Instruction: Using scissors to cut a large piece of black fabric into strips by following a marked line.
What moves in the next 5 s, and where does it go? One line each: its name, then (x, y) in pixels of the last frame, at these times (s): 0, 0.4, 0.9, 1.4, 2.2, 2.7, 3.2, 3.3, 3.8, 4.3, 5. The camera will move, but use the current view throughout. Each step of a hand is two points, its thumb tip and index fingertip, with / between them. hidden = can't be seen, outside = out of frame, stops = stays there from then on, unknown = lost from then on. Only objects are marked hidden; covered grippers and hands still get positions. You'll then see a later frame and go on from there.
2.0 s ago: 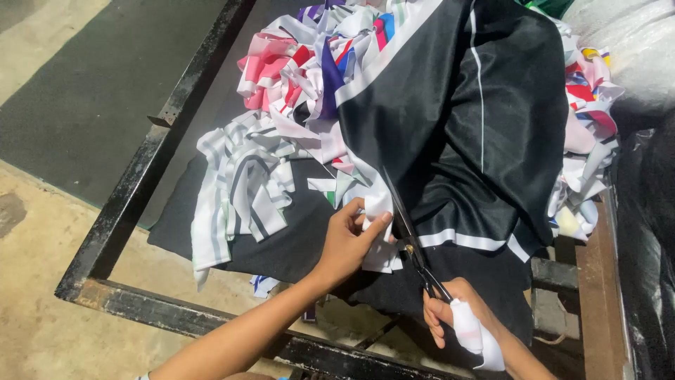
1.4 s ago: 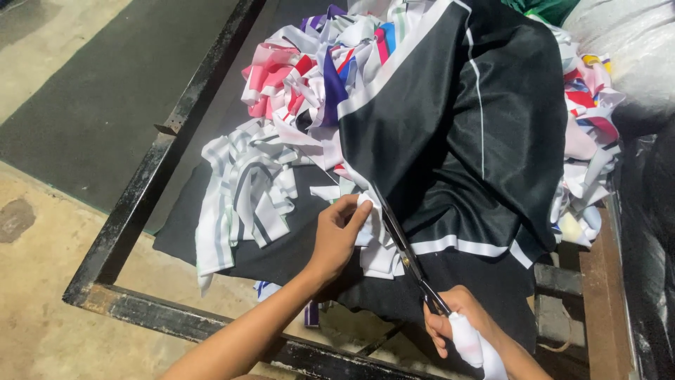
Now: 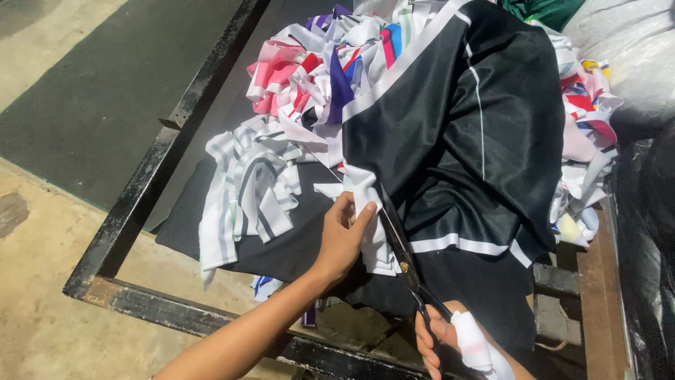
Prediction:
large black tailor's scissors: (406, 268) (407, 267) (406, 265) (404, 267) (410, 263) (409, 263) (413, 262) (412, 261) (412, 260) (414, 261) (476, 234)
left hand: (372, 204)/(369, 211) (370, 205)/(359, 216) (374, 207)/(361, 217) (367, 206)/(358, 219) (374, 211)/(359, 223) (375, 210)/(362, 223) (378, 212)/(363, 224) (379, 213)/(364, 226) (382, 214)/(367, 226) (375, 205)/(367, 217) (371, 216)/(377, 198)
right hand: (429, 319)/(432, 344) (425, 315)/(432, 344) (421, 312)/(432, 343) (417, 313)/(431, 345) (423, 309)/(435, 345) (420, 310)/(435, 344) (434, 314)/(438, 347) (434, 312)/(437, 345) (432, 314)/(435, 342) (429, 312)/(438, 340) (468, 271)/(471, 306)

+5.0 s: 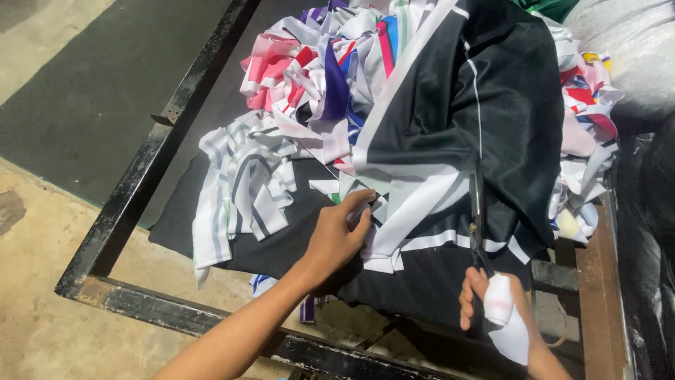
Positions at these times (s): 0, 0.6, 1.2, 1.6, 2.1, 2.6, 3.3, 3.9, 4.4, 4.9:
large black tailor's scissors: (475, 229) (439, 259) (438, 283) (447, 281) (446, 278) (442, 273) (443, 275) (429, 307) (442, 264) (437, 265)
left hand: (368, 212)/(374, 193) (386, 220)/(387, 216) (408, 247)/(403, 221) (393, 230)/(397, 218) (404, 246)/(405, 239) (377, 122)/(370, 111) (399, 188)/(374, 189) (373, 173)/(371, 171) (374, 184)/(370, 183) (368, 173)/(353, 165)
right hand: (467, 267)/(469, 302) (446, 297)/(451, 330) (457, 319)/(459, 354) (475, 344)/(463, 360) (499, 363)/(456, 350) (450, 313)/(446, 346) (445, 323)/(446, 347) outside (445, 307)/(428, 329) (435, 318)/(427, 336)

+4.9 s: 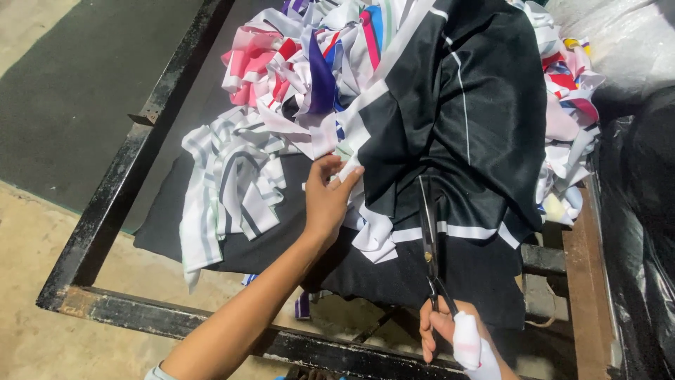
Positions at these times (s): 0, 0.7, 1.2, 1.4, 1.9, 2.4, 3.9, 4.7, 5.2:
large black tailor's scissors: (430, 256) (426, 260) (414, 263) stops
left hand: (358, 168)/(343, 160) (370, 176)/(363, 169) (380, 184)/(381, 179) (377, 183)/(375, 172) (389, 200)/(381, 172) (391, 202)/(382, 167) (395, 203)/(386, 187) stops
right hand: (431, 308)/(423, 326) (400, 322)/(408, 331) (410, 321)/(426, 340) (409, 322)/(425, 340) (414, 325)/(423, 341) (416, 322)/(424, 344) (408, 318)/(425, 341) (408, 317)/(428, 342) (409, 320)/(429, 346)

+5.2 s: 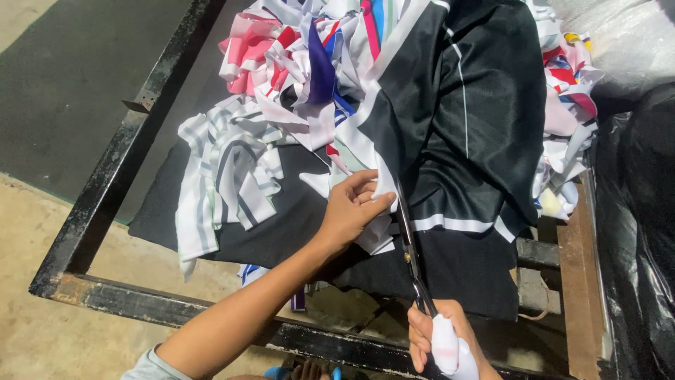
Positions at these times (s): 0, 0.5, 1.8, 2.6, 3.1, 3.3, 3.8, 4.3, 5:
left hand: (392, 195)/(383, 177) (393, 199)/(385, 173) (390, 194)/(383, 167) (391, 195)/(382, 163) (395, 200)/(388, 169) stops

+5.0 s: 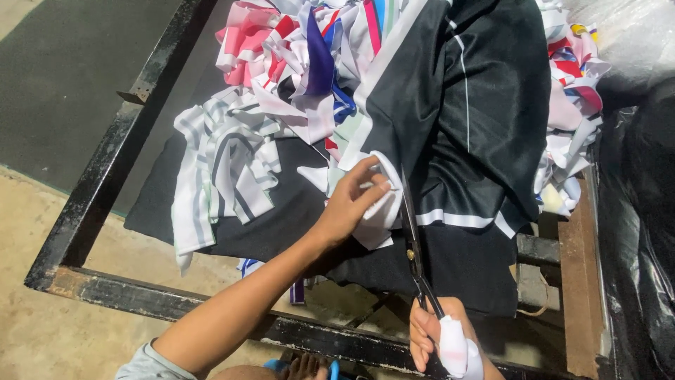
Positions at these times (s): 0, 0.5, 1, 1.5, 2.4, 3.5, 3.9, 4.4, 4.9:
large black tailor's scissors: (412, 255) (398, 261) (405, 257) stops
left hand: (389, 186)/(388, 162) (350, 138)/(339, 119) (377, 176)/(363, 169) (378, 178)/(359, 177) (388, 188)/(374, 175) (395, 193)/(376, 181) (380, 179)/(368, 169) (388, 185)/(379, 158) (387, 185)/(377, 152)
right hand: (411, 308)/(427, 334) (398, 321)/(421, 341) (412, 308)/(419, 333) (420, 306)/(416, 335) (414, 307)/(420, 335) (411, 306)/(423, 333) (405, 310)/(424, 334) (416, 309)/(420, 336) (411, 310)/(423, 335)

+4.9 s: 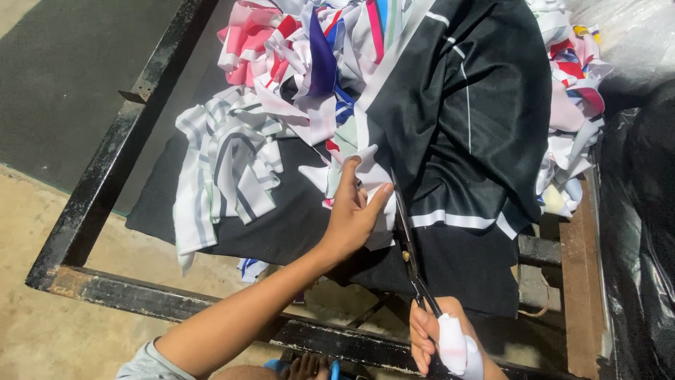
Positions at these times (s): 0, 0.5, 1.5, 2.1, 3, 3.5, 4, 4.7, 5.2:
large black tailor's scissors: (408, 256) (410, 255) (399, 259) (400, 260) (399, 258) (407, 255) (473, 146) (569, 177) (487, 160)
black fabric panel with white border and lines: (450, 111) (452, 111) (451, 110) (452, 110) (452, 111) (447, 113) (447, 111) (452, 132) (461, 136)
left hand: (389, 184)/(379, 152) (396, 189)/(384, 155) (360, 157)/(357, 139) (367, 166)/(367, 162) (365, 165)/(364, 155) (321, 141)/(321, 132) (410, 242)/(411, 212) (336, 150)/(330, 134) (338, 128)/(331, 108)
right hand: (412, 310)/(424, 335) (416, 308)/(423, 335) (400, 316)/(422, 337) (407, 316)/(421, 339) (402, 314)/(423, 337) (413, 310)/(424, 335) (445, 190)/(445, 205) (530, 221)/(552, 240) (458, 197)/(450, 208)

